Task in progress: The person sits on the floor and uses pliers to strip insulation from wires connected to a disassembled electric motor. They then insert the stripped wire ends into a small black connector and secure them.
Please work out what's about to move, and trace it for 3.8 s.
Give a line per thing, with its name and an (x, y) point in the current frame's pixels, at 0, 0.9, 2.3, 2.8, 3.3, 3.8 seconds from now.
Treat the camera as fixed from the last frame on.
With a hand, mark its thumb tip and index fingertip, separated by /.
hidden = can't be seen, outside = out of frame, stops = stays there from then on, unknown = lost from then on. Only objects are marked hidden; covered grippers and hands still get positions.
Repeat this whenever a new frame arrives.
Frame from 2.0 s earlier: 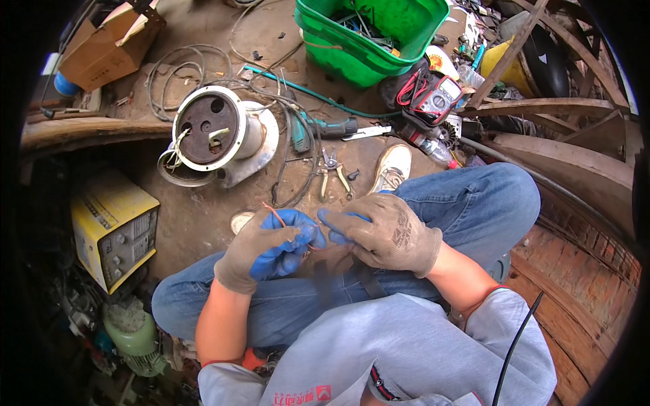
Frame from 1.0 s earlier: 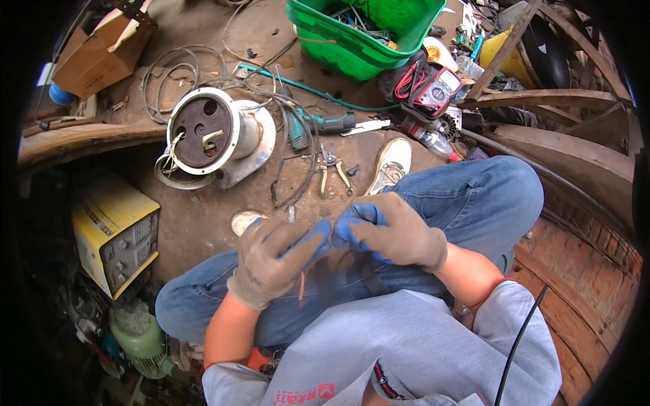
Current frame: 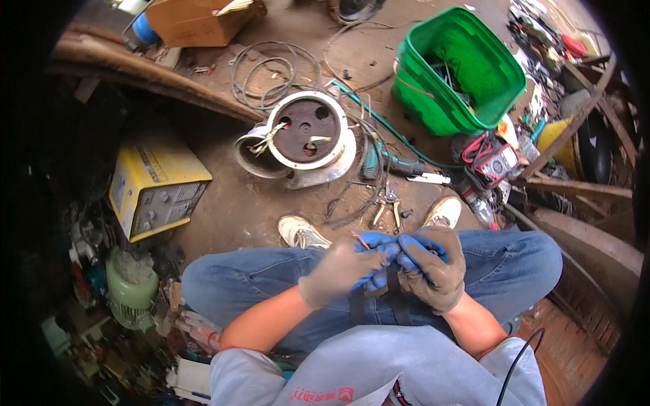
short thin orange wire: (363, 242) hidden hidden (504, 235) (466, 224) hidden
left hand: (395, 249)/(398, 251) (204, 269)/(207, 269) (385, 274)/(392, 252) (347, 252)/(357, 238) (405, 104)/(381, 70) (416, 258)/(414, 230)
right hand: (402, 271)/(403, 244) (445, 188)/(433, 167) (424, 255)/(405, 264) (524, 242)/(506, 243) (507, 220)/(479, 216) (432, 243)/(417, 232)

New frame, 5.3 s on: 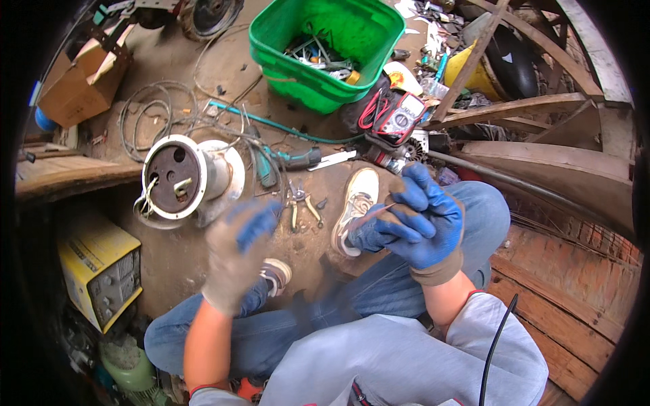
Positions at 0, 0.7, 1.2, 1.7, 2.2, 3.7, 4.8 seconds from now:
short thin orange wire: (380, 209) (288, 239) (285, 247) (295, 259) (305, 271) hidden hidden
left hand: (261, 224)/(262, 202) (296, 256)/(314, 242) (291, 271)/(294, 255) (295, 292)/(298, 281) (298, 292)/(292, 269) (300, 320)/(317, 318) (162, 334)/(160, 332)
right hand: (432, 172)/(429, 182) (366, 268)/(341, 272) (339, 270)/(323, 268) (312, 274)/(297, 262) (311, 253)/(305, 254) (321, 303)/(306, 300) (306, 213)/(306, 211)

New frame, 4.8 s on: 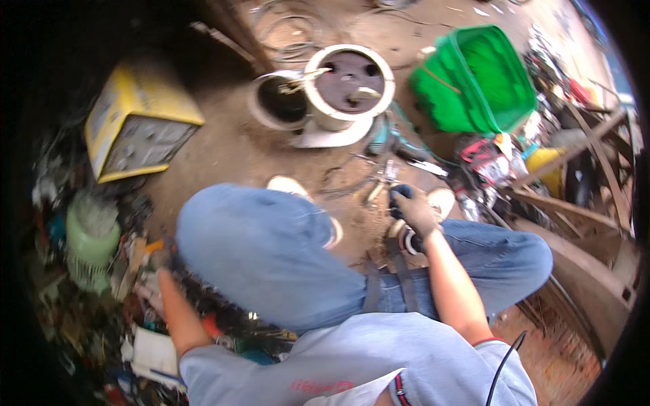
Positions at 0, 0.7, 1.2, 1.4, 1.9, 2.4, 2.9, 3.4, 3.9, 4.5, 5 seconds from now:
wire stripper pliers: (383, 182) (385, 189) (379, 187) (377, 189) (412, 171) (498, 141) (476, 178) (481, 202) (473, 197) (420, 213) (407, 214)
long grey power cable: (353, 187) (353, 187) (358, 179) (357, 181) (389, 177) (388, 182) (405, 206) (412, 210) (418, 158) (422, 184) (420, 187)
left hand: (157, 219)/(155, 216) (275, 186)/(273, 170) (339, 195)/(336, 194) (338, 196)/(336, 196) (371, 206)/(370, 197) (394, 196)/(406, 184) (393, 218)/(396, 210) (434, 262)/(430, 255) (405, 183)/(408, 174) (392, 201)/(395, 191) (387, 202)/(400, 180)
right hand: (395, 195)/(392, 194) (380, 180)/(384, 179) (395, 181)/(398, 182) (382, 197)/(383, 197) (415, 172)/(421, 173) (494, 152)/(489, 148) (459, 199)/(444, 183) (455, 230)/(450, 199) (449, 225)/(441, 201) (411, 244)/(411, 219) (395, 245)/(399, 208)

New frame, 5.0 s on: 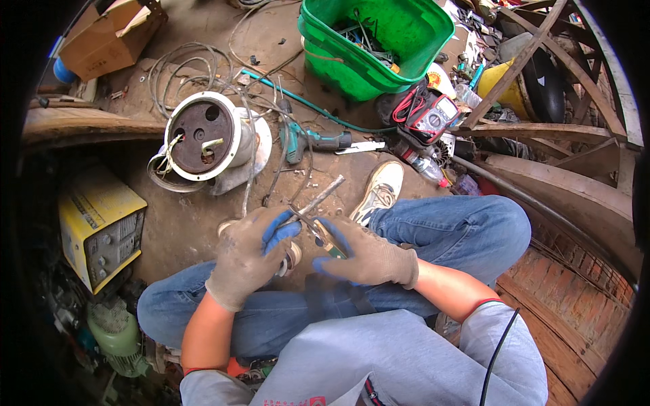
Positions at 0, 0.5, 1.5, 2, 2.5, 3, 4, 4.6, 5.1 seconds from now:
long grey power cable: (310, 206) (310, 207) (308, 211) (309, 211) (311, 211) (311, 210) (328, 243) (308, 203) (314, 207)
left hand: (283, 237)/(286, 209) (281, 234)/(288, 211) (286, 237)/(282, 214) (286, 237)/(283, 217) (279, 240)/(287, 217) (286, 236)/(285, 218) (300, 267)/(306, 247) (285, 237)/(283, 205) (287, 239)/(289, 211)
right hand: (320, 268)/(318, 222) (319, 267)/(316, 220) (311, 267)/(310, 222) (311, 268)/(310, 225) (317, 267)/(313, 228) (316, 265)/(314, 230) (317, 253)/(303, 217) (310, 252)/(309, 223) (316, 257)/(316, 225)

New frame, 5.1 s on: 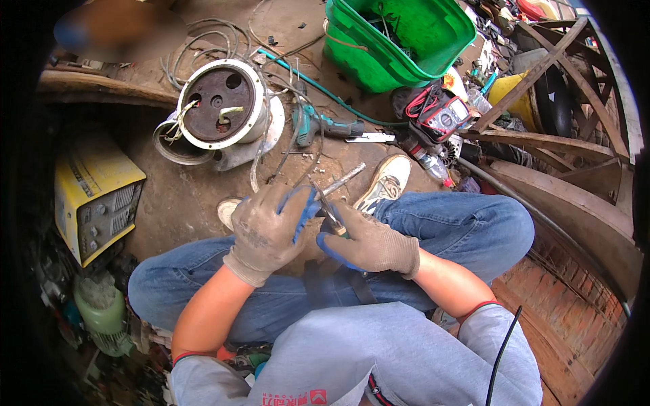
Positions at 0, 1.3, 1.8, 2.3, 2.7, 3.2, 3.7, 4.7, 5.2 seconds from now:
wire stripper pliers: (330, 213) (326, 207) (329, 228) (377, 150) (323, 193) (358, 217) (347, 223) (345, 214) (341, 174)
long grey power cable: (330, 188) (327, 183) (351, 254) (321, 212) (317, 233) (300, 236) (293, 244) (292, 222) (297, 186)
left hand: (297, 219)/(304, 189) (302, 212)/(306, 189) (310, 250)/(324, 247) (314, 241)/(318, 228) (321, 258)/(326, 238) (293, 255)/(302, 245) (288, 263)/(296, 251) (307, 257)/(303, 216) (318, 188)/(312, 188)
right hand: (325, 240)/(326, 208) (321, 232)/(325, 210) (320, 209)/(309, 183) (347, 176)/(342, 171) (315, 231)/(310, 226) (381, 223)/(368, 173) (375, 229)/(354, 177) (365, 233)/(360, 186) (359, 189)/(365, 163)

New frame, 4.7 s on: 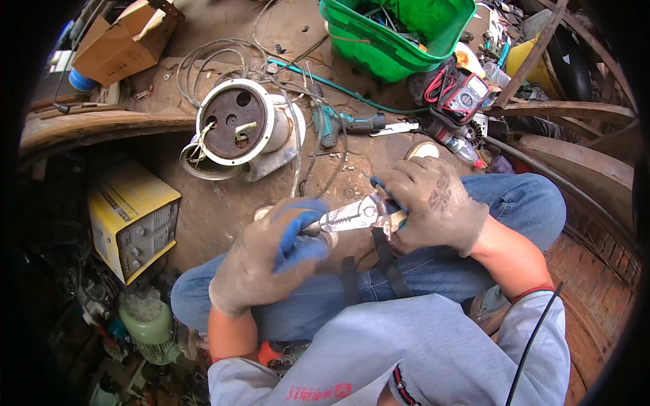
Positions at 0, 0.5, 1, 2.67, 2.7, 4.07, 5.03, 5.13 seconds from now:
wire stripper pliers: (368, 211) (360, 171) (377, 176) (351, 180) (351, 180) (437, 122) (369, 171) (370, 172)
long grey power cable: (313, 226) (317, 190) (306, 164) (303, 168) (302, 167) (360, 171) (334, 139) (334, 139)
left hand: (329, 258)/(323, 219) (337, 189)/(333, 190) (317, 191)/(317, 163) (332, 184)/(327, 179) (332, 184)/(327, 180) (360, 196)/(352, 180) (331, 177)/(327, 164) (332, 177)/(326, 163)
right hand: (389, 227)/(379, 182) (380, 184)/(381, 158) (386, 191)/(386, 164) (367, 190)/(376, 180) (366, 189)/(376, 179) (388, 153)/(385, 131) (370, 191)/(386, 171) (370, 193)/(387, 173)

